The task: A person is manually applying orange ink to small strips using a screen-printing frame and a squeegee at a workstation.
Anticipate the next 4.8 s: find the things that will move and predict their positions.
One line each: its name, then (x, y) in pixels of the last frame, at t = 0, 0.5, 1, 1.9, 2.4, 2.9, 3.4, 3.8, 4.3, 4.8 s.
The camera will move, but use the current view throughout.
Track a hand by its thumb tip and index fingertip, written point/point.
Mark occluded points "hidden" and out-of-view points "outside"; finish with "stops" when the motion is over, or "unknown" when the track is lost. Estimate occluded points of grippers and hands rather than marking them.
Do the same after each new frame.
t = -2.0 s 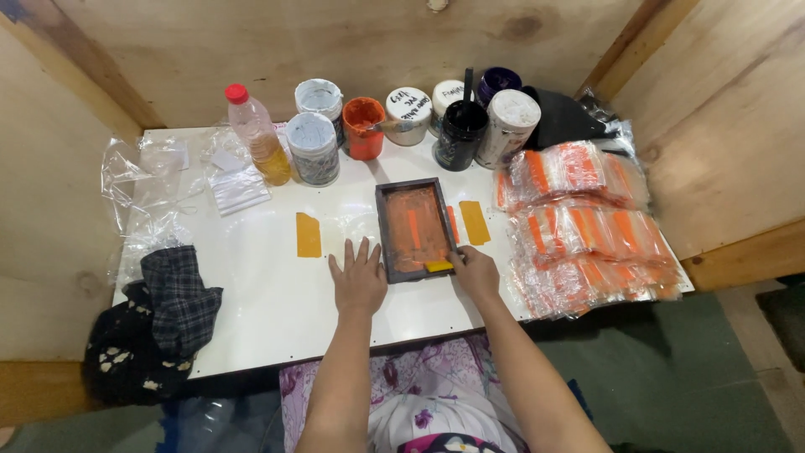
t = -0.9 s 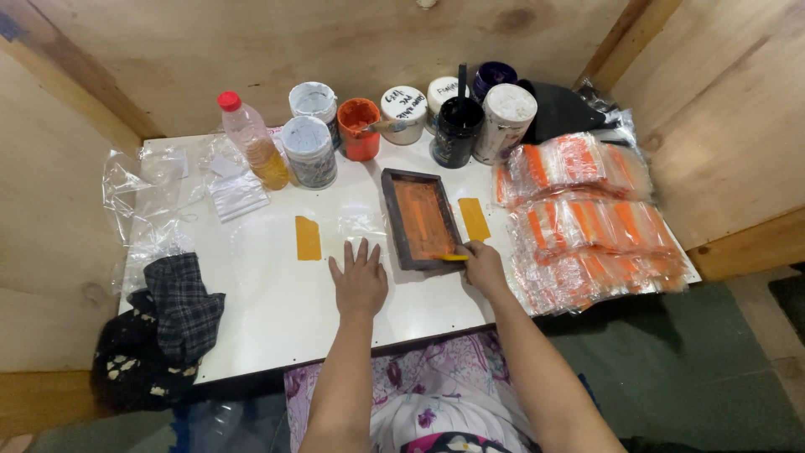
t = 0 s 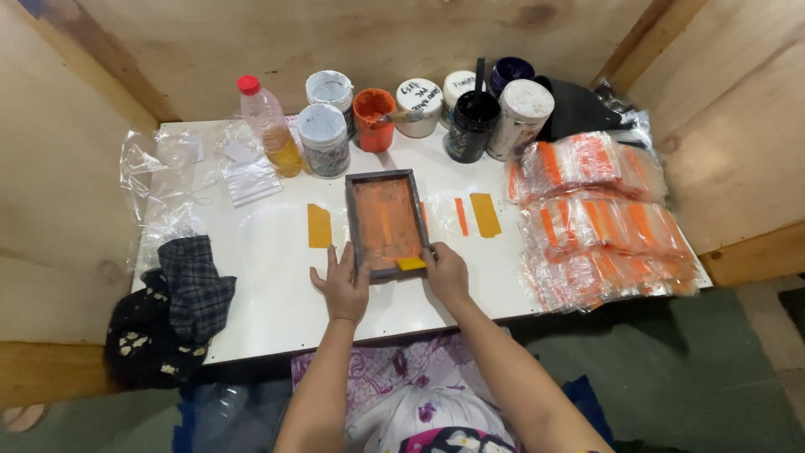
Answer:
small yellow squeegee: (410, 263) (404, 266) (405, 267) (404, 267) (403, 265) (396, 261) (382, 255) (383, 269) (396, 265) (403, 255)
left hand: (365, 263)/(354, 245) (365, 268)/(353, 252) (365, 269)/(354, 254) (366, 268)/(349, 255) (352, 252)/(340, 240) (354, 244)/(355, 224) stops
right hand: (425, 250)/(428, 254) (419, 253)/(424, 259) (419, 254)/(424, 260) (420, 254)/(423, 258) (411, 256)/(415, 245) (406, 268)/(402, 263) (383, 262)/(381, 254) (382, 273)/(379, 263) (407, 260)/(412, 262) (415, 252)/(418, 260)

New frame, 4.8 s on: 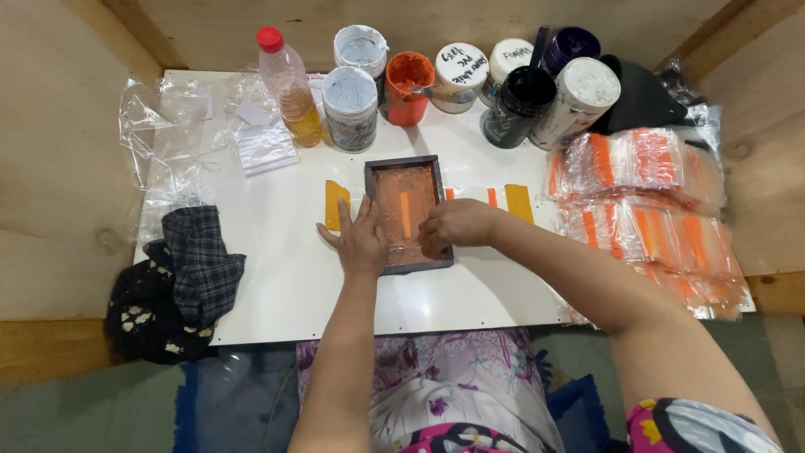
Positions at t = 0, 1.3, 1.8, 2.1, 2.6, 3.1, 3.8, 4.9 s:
small yellow squeegee: (424, 245) (406, 188) (412, 240) (398, 195) (405, 222) (402, 190) (404, 250) (410, 214)
right hand: (438, 243)/(441, 252) (411, 199)/(413, 191) (412, 256)/(414, 242) (400, 212)/(400, 202) (409, 233)/(410, 224) (408, 202)/(407, 193) (420, 255)/(415, 255) (420, 222)/(416, 217)

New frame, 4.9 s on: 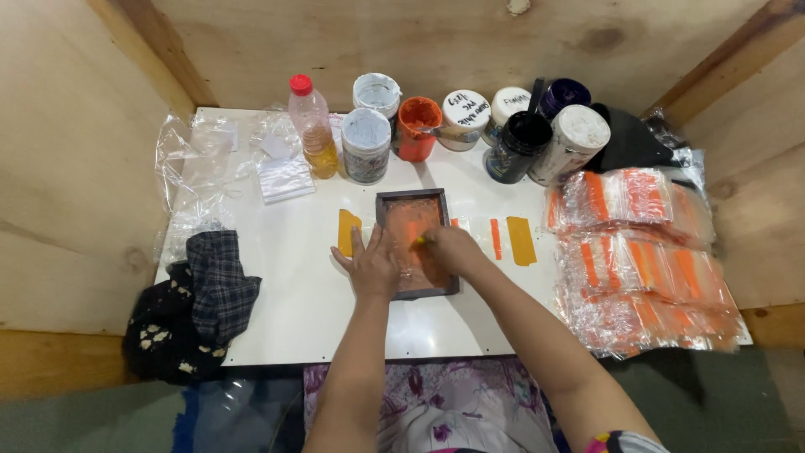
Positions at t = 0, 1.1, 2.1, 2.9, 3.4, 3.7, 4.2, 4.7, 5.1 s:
small yellow squeegee: (419, 240) (407, 275) (404, 277) (407, 232) (408, 275) (424, 205) (424, 245) (423, 280) (435, 280)
left hand: (385, 250)/(388, 233) (383, 247)/(385, 230) (377, 250)/(377, 222) (378, 251)/(381, 229) (381, 247)/(382, 229) (381, 248)/(384, 231) (380, 248)/(382, 231) (358, 249)/(353, 228) (364, 265)/(374, 246)
right hand: (429, 248)/(425, 244) (420, 280)/(419, 280) (415, 282)/(414, 279) (416, 248)/(414, 246) (421, 279)/(420, 281) (431, 210)/(428, 210) (435, 260)/(431, 257) (432, 289)/(427, 280) (460, 271)/(466, 260)

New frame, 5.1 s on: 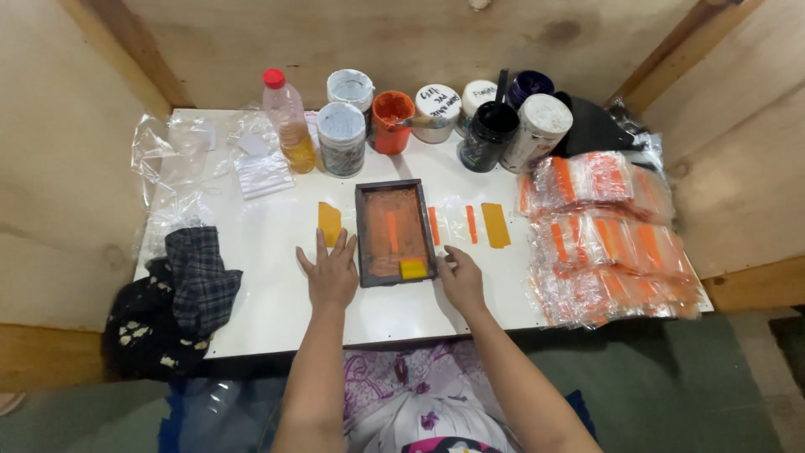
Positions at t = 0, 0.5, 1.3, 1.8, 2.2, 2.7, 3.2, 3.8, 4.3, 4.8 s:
dark wooden screen-printing frame: (395, 233) (400, 233) (399, 234) (402, 229) (468, 213) (371, 227) (363, 228) stops
small yellow squeegee: (413, 268) (413, 268) (420, 268) (424, 268) (483, 254) (387, 263) (378, 267) stops
left hand: (347, 257)/(356, 239) (352, 260)/(359, 242) (353, 261)/(358, 243) (351, 261)/(357, 244) (349, 257)/(354, 242) (329, 259)/(329, 244) (337, 271)/(329, 250) (333, 267)/(327, 250) (332, 262)/(324, 257) (340, 230)/(333, 220)
right hand: (440, 259)/(446, 249) (430, 258)/(437, 256) (433, 255)/(437, 257) (435, 254)/(438, 256) (497, 244)/(499, 245) (405, 252)/(407, 251) (394, 254)/(397, 253) (392, 254)/(397, 252) (390, 255)/(397, 259) (379, 281)/(379, 267)

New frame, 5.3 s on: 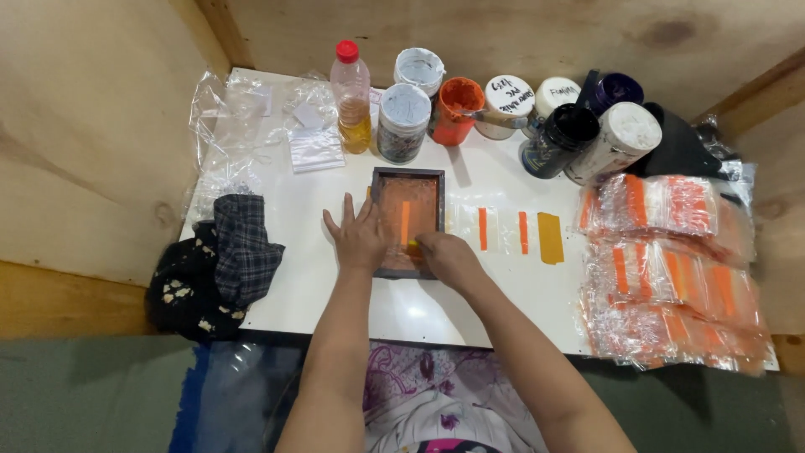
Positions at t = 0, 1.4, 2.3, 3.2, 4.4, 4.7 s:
small yellow squeegee: (414, 247) (429, 216) (413, 209) (407, 207) (406, 183) (404, 178)
right hand: (423, 249)/(418, 245) (438, 217)/(432, 210) (421, 218)/(420, 213) (416, 216)/(415, 217) (410, 190)/(412, 186) (408, 185)/(408, 182)

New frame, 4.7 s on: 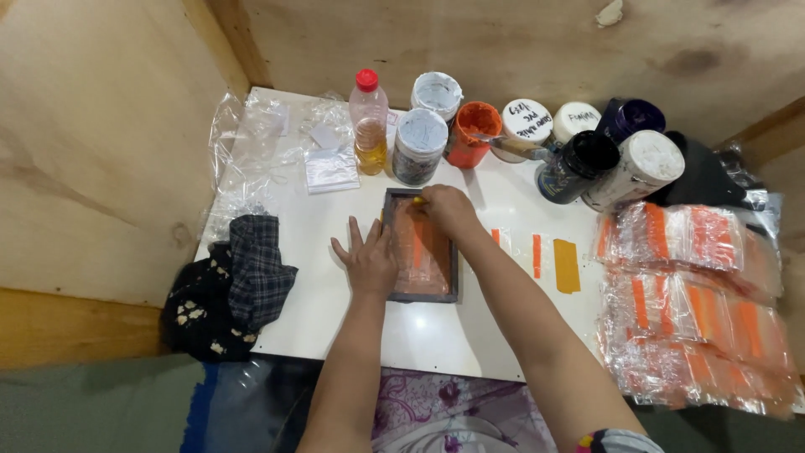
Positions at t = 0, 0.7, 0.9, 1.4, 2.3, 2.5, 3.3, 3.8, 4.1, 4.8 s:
dark wooden screen-printing frame: (420, 245) (420, 245) (420, 245) (417, 248) (407, 248) (364, 248) (331, 249) stops
small yellow squeegee: (419, 200) (404, 277) (404, 286) (411, 285) (392, 288) (358, 289) (354, 290) stops
left hand: (386, 242)/(389, 229) (387, 237)/(383, 223) (365, 229)/(354, 219) (389, 247)/(368, 233) (370, 247)/(361, 238) (327, 253)/(319, 245) (384, 263)/(386, 253) (432, 292)/(410, 267) (414, 282)/(399, 259) (413, 278)/(389, 254)
right hand: (423, 207)/(423, 204) (418, 280)/(416, 283) (406, 301)/(408, 285) (461, 289)/(474, 259) (457, 288)/(469, 266) (457, 288)/(469, 264) (530, 280)/(547, 268) (535, 285)/(551, 271) (543, 289)/(542, 271) (548, 293)/(541, 275)

